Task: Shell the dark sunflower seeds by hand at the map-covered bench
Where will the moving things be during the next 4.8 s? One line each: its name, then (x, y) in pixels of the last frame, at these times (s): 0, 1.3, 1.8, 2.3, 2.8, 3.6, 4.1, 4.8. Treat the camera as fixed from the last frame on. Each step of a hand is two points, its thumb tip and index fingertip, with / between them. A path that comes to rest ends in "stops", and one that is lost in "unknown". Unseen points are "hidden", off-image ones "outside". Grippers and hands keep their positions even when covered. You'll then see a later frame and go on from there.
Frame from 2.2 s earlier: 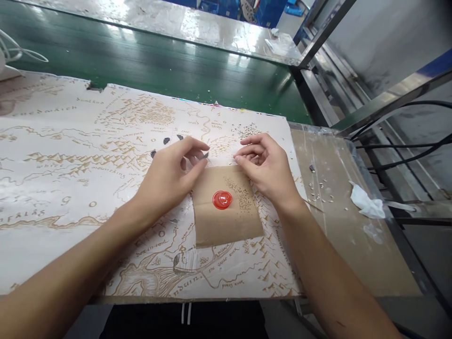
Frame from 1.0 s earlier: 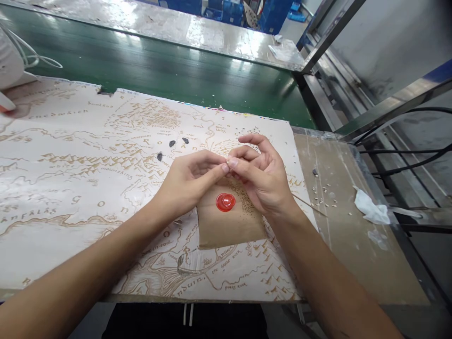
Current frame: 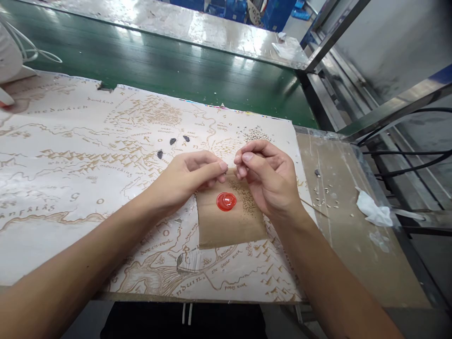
tiny pale pin: (235, 168) hidden (236, 168) hidden hidden (231, 173) (234, 197) (233, 200)
left hand: (233, 164)/(225, 176) (234, 171)/(223, 179) (234, 172)/(225, 180) (233, 173)/(225, 180) (234, 169)/(225, 180) (242, 181)/(232, 178) (229, 170)/(226, 175) (226, 175)/(227, 169)
right hand: (240, 154)/(243, 153) (241, 155)/(244, 154) (239, 159)/(245, 157) (239, 158)/(246, 157) (243, 149)/(247, 166) (226, 175)/(233, 173) (238, 199)/(239, 200) (240, 202)/(240, 205)

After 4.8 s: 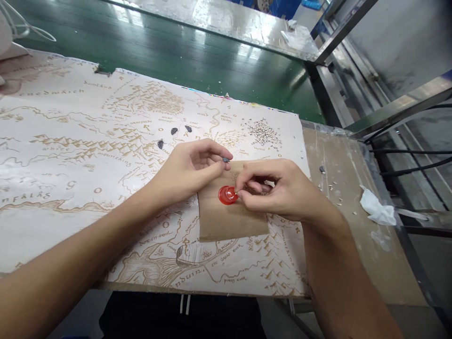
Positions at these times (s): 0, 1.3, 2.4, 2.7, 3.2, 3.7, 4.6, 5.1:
tiny pale pin: (236, 193) (244, 157) (237, 158) hidden hidden hidden hidden hidden
left hand: (230, 167)/(231, 161) (247, 171)/(221, 157) (245, 165)/(229, 158) (246, 167)/(230, 159) (247, 169)/(229, 161) (243, 167)/(228, 159) (242, 163)/(226, 156) (240, 161)/(225, 152)
right hand: (244, 195)/(243, 198) (241, 156)/(247, 159) (235, 158)/(239, 160) (234, 160)/(237, 161) (236, 162)/(237, 164) (233, 159)/(245, 144) (230, 152)/(263, 161) (231, 154)/(261, 157)

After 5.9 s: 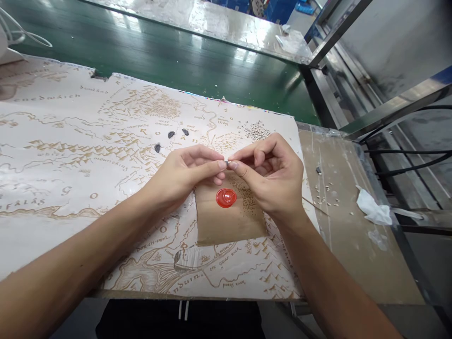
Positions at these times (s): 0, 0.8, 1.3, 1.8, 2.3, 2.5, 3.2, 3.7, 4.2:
dark half-moon seed piece: (227, 164) (218, 159) (167, 172) (167, 172) (165, 172) hidden hidden hidden (83, 157)
dark half-moon seed piece: (171, 135) (171, 135) (171, 135) (170, 133) (170, 154) (170, 163) hidden hidden (215, 145)
left hand: (231, 164)/(223, 163) (225, 156)/(217, 155) (154, 155)/(148, 158) (171, 132)/(169, 132) (175, 167)/(178, 170) (168, 163)/(172, 166) (150, 144)/(153, 148) (106, 149)/(109, 149) (216, 149)/(214, 140)
right hand: (228, 159)/(259, 167) (242, 151)/(248, 148) (277, 140)/(275, 139) (277, 142)/(274, 141) (273, 143)/(270, 142) (268, 145)/(265, 144) (265, 147)/(261, 146) (273, 144)/(270, 142) (270, 147)/(262, 145)

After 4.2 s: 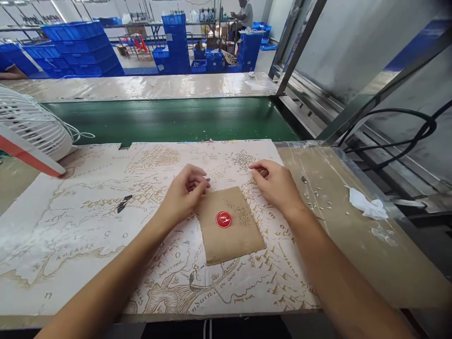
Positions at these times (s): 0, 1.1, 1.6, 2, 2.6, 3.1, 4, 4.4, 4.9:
dark half-moon seed piece: (208, 180) (206, 185) (206, 186) (205, 187) hidden hidden (207, 188) stops
tiny pale pin: hidden hidden hidden hidden (208, 187) (210, 190) (222, 221) (223, 223) (235, 212)
left hand: (208, 183)/(206, 178) (207, 189)/(210, 186) (207, 191)/(210, 188) (207, 189)/(210, 184) (208, 188)/(209, 189) (213, 192)/(213, 192) (210, 191)/(211, 188) stops
right hand: (252, 172)/(246, 171) (239, 174)/(237, 178) (231, 168)/(226, 167) (218, 170)/(226, 162) (202, 186)/(221, 177) (204, 188)/(220, 180) (226, 222)/(228, 212) (227, 222)/(227, 214) (238, 211)/(241, 202)

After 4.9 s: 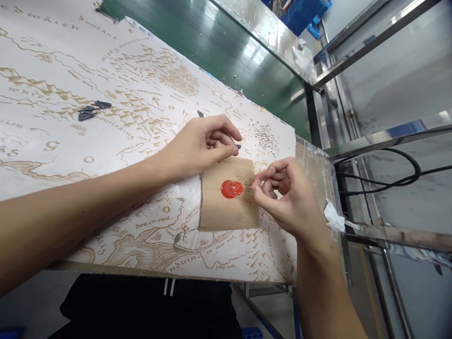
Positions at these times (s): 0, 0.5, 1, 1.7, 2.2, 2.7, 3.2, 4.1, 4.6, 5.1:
dark half-moon seed piece: (238, 146) (243, 156) (243, 153) (243, 153) (241, 149) (240, 152) (243, 148) (243, 149) hidden hidden
tiny pale pin: (251, 186) (257, 165) (247, 156) (246, 156) (243, 151) hidden hidden hidden hidden hidden
left hand: (238, 152)/(240, 145) (240, 158)/(242, 160) (240, 156)/(243, 157) (241, 156)/(245, 155) (241, 153)/(243, 150) (236, 156)/(242, 152) (241, 153)/(243, 148) (240, 156)/(239, 152) (162, 124)/(160, 130) (182, 114)/(175, 110)
right hand: (253, 186)/(267, 178) (257, 162)/(288, 155) (247, 152)/(273, 147) (244, 151)/(271, 147) (243, 147)/(272, 147) (241, 153)/(269, 152) (244, 151)/(271, 149) (241, 154)/(265, 157) (267, 147)/(278, 148) (262, 144)/(268, 137)

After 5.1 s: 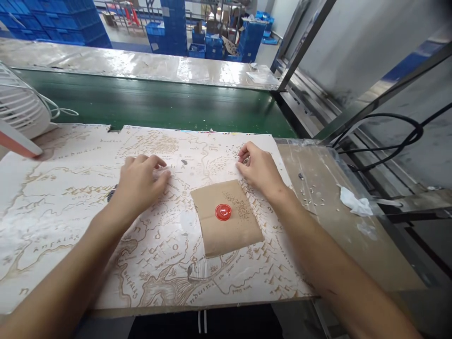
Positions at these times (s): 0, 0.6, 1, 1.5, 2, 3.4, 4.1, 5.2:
dark half-moon seed piece: (184, 162) (202, 170) (217, 178) hidden hidden (216, 180) (223, 185) (222, 185)
tiny pale pin: hidden hidden (222, 174) (222, 178) (225, 181) (233, 199) (226, 184) (222, 185)
left hand: (169, 171)/(165, 169) (183, 164)/(185, 165) (220, 180)/(220, 175) (217, 181)/(218, 180) (218, 183)/(217, 180) (215, 184)/(217, 178) (224, 187)/(222, 184) (225, 188)/(222, 186)
right hand: (241, 164)/(240, 158) (230, 163)/(236, 156) (221, 173)/(236, 166) (220, 174)/(235, 170) (223, 182)/(242, 169) (242, 198)/(244, 203) (224, 183)/(242, 177) (218, 184)/(238, 179)

